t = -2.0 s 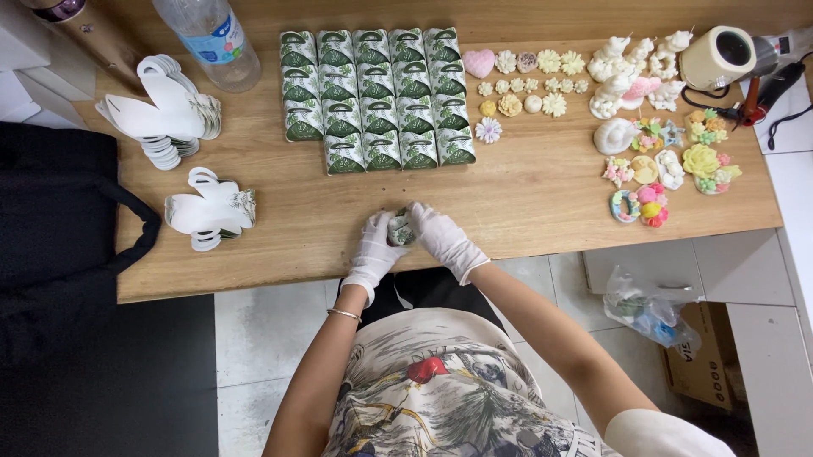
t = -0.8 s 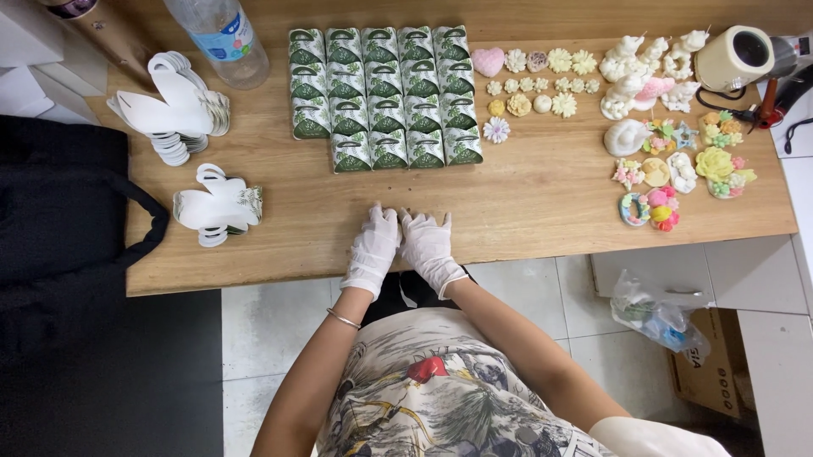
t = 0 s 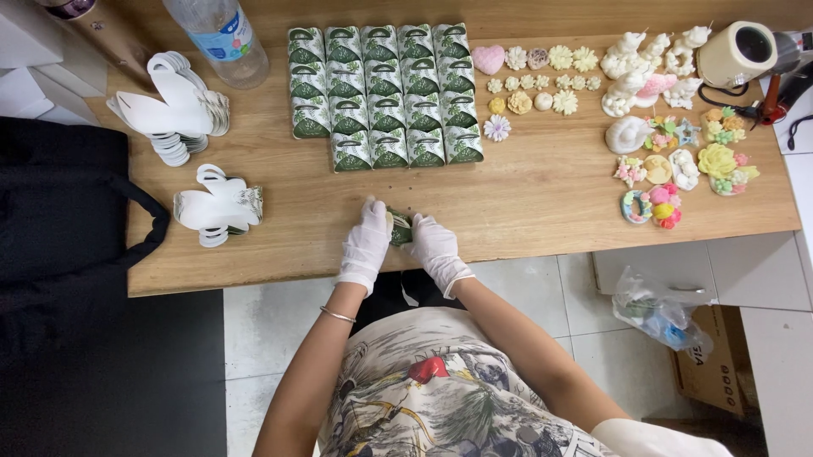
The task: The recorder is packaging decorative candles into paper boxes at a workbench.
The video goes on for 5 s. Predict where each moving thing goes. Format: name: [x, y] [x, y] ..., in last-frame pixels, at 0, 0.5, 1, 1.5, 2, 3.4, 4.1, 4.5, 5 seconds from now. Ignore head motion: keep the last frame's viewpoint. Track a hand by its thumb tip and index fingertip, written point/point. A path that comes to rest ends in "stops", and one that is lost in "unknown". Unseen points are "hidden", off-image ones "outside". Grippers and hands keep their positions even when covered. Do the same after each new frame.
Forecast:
green leaf-print paper box: [400, 230] [406, 226] [407, 228] [407, 238] [407, 206] stops
clear printed plastic bag: hidden hidden [410, 208] [410, 211] [399, 203] [409, 220] [424, 234] [412, 213] [410, 223]
cream flower candle: hidden hidden [406, 209] [407, 214] [399, 205] [419, 225] hidden hidden hidden
left hand: [390, 216]/[381, 209] [354, 220]/[351, 206] [395, 221]/[386, 210] [405, 234]/[386, 205] [405, 220]/[380, 194] [402, 226]/[368, 164] [398, 208]/[417, 204] [404, 210]/[392, 192] [404, 234]/[397, 200]
right hand: [404, 245]/[417, 224] [414, 246]/[425, 206] [420, 247]/[413, 241] [427, 260]/[414, 250] [423, 209]/[421, 201] [434, 200]/[426, 202] [445, 211]/[440, 211] [419, 214]/[436, 173] [448, 206]/[442, 213]

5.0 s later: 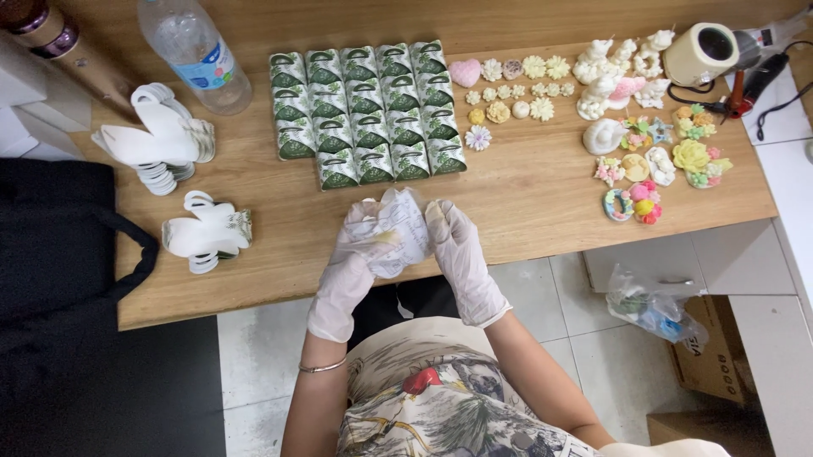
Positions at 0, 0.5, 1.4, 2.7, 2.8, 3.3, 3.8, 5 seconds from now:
clear printed plastic bag: [391, 232] [392, 245] [354, 224] [298, 238] [306, 238] [389, 308] [392, 291] [399, 293]
cream flower candle: hidden hidden [336, 227] [440, 213] [442, 211] [432, 210] [415, 218] [421, 210]
left hand: [385, 244]/[377, 211] [353, 211]/[393, 217] [308, 211]/[302, 195] [222, 229]/[245, 202] [235, 229]/[256, 203] [425, 256]/[401, 193] [418, 245]/[395, 197] [411, 243]/[397, 191]
right hand: [427, 214]/[423, 220] [399, 253]/[386, 220] [393, 254]/[388, 243] [447, 187]/[417, 172] [453, 185]/[425, 170] [451, 183]/[423, 170] [442, 197]/[410, 178] [429, 231]/[426, 191]

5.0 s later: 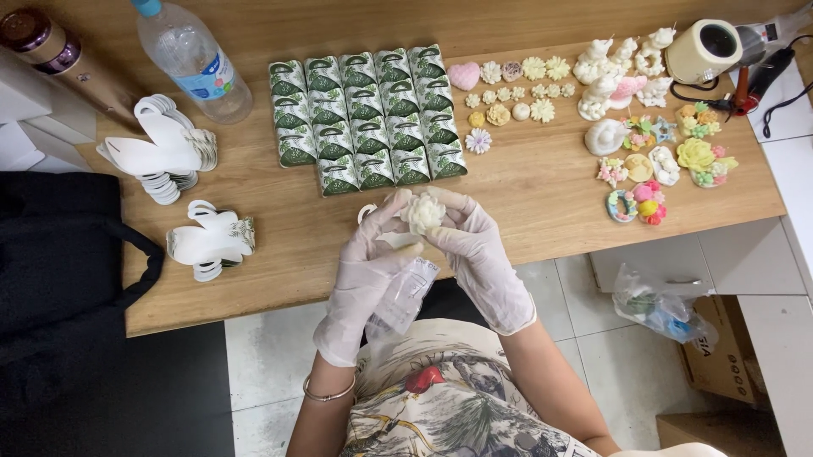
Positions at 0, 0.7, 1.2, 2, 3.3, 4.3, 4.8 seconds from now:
clear printed plastic bag: [403, 296] [400, 293] [406, 290] [405, 289] [402, 286] [418, 248] [413, 247]
cream flower candle: [424, 213] [409, 214] [419, 223] [476, 215] [491, 134] [494, 141] [494, 141]
left hand: [414, 246]/[400, 195] [386, 238]/[388, 200] [392, 229]/[398, 208] [401, 232]/[394, 220] [396, 239]/[398, 229] [392, 222]/[390, 211] [382, 236]/[383, 225]
right hand: [432, 235]/[429, 194] [451, 221]/[446, 211] [445, 216]/[416, 195] [482, 234]/[464, 203] [495, 139]/[498, 139] [433, 213]/[427, 215] [433, 208]/[435, 203]

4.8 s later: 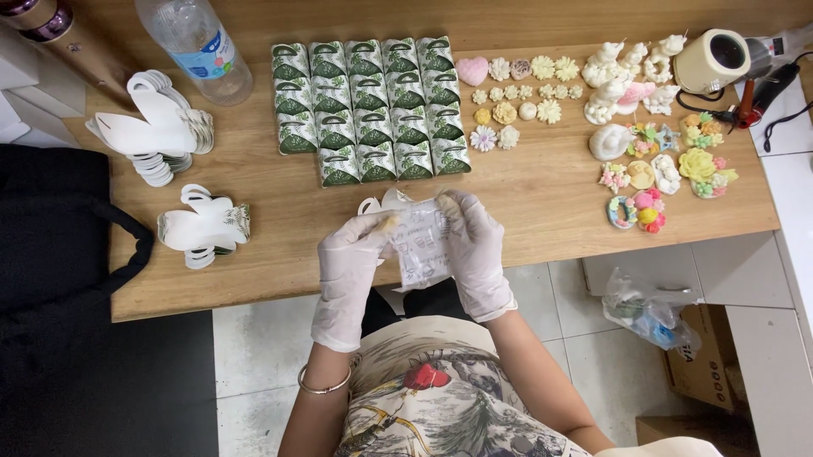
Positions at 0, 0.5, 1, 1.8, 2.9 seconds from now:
clear printed plastic bag: [420, 241] [423, 239] [382, 234] [394, 277] [369, 283]
left hand: [389, 229]/[390, 217] [390, 239]/[392, 229] [350, 214]/[324, 187] [359, 271]/[367, 259] [350, 304]/[354, 286]
right hand: [443, 202]/[445, 198] [456, 199]/[451, 197] [416, 253]/[435, 187] [402, 264]/[394, 246] [399, 276]/[374, 257]

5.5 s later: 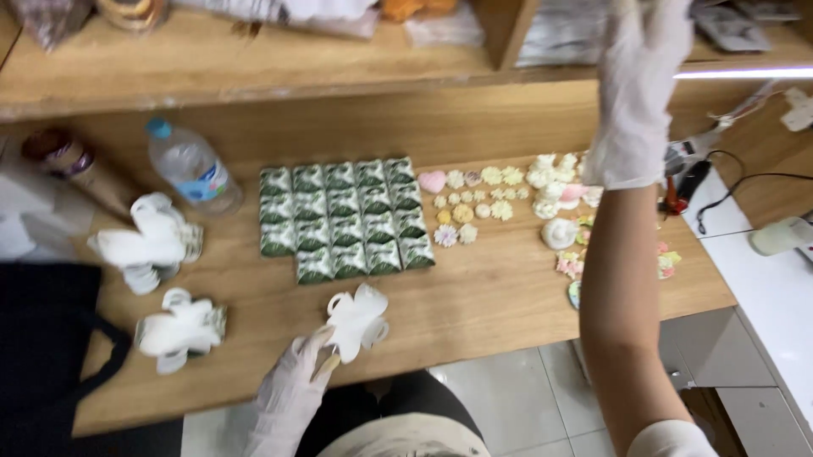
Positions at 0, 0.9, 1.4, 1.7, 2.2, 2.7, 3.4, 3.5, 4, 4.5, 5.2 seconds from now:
green leaf-print paper box: [356, 320] [354, 300] [299, 345] [307, 386] [341, 362] [329, 332] [345, 346] [347, 344] [309, 333] [238, 323] [231, 317]
small stack of flat white box blanks: [180, 330] [180, 330] [180, 330] [180, 330] [207, 301] [282, 333] [341, 341] [343, 340] [307, 334] [238, 326] [231, 320]
green leaf-print paper box: [415, 253] [415, 253] [415, 253] [415, 253] [415, 253] [415, 253] [415, 253] [415, 253] [415, 253] [417, 241] [388, 300]
left hand: [333, 362]/[329, 329] [360, 320]/[348, 306] [279, 339]/[285, 318] [273, 369]/[278, 353] [198, 311]/[182, 296] [261, 341]/[250, 317] [319, 352]/[311, 330] [334, 353]/[317, 326] [270, 339]/[257, 328] [222, 342]/[180, 328] [376, 322]/[361, 293]

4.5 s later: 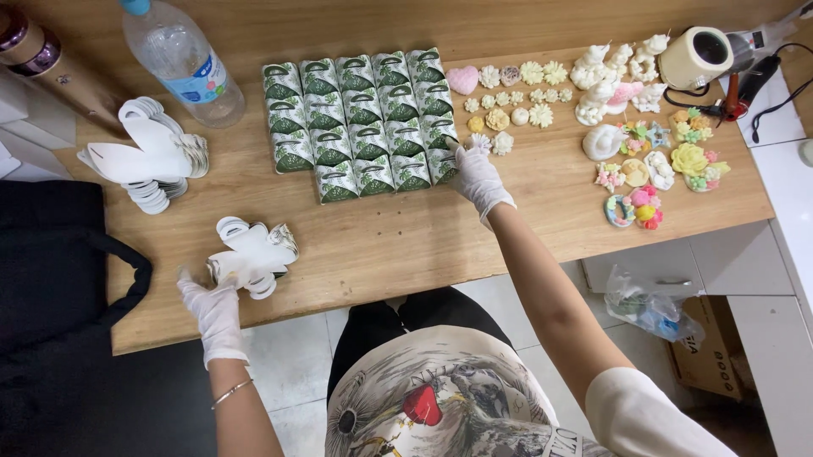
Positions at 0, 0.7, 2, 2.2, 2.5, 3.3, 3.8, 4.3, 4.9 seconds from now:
green leaf-print paper box: [446, 166] [417, 232] [391, 242] [391, 239] [401, 241] [393, 245] [387, 243] [381, 257] [382, 262]
left hand: [239, 275]/[192, 261] [401, 254]/[384, 224] [387, 245]/[390, 245] [382, 241]/[386, 250] [399, 264]/[393, 228] [390, 250]/[383, 232] [378, 237]/[373, 224] [330, 253]/[322, 240] [377, 271]/[370, 267]
right hand: [453, 180]/[448, 139] [413, 232]/[431, 214] [395, 255]/[389, 224] [395, 253]/[386, 221] [399, 221]/[395, 213] [417, 244]/[401, 218] [383, 260]/[385, 223] [397, 270]/[395, 223] [394, 262]/[391, 258]

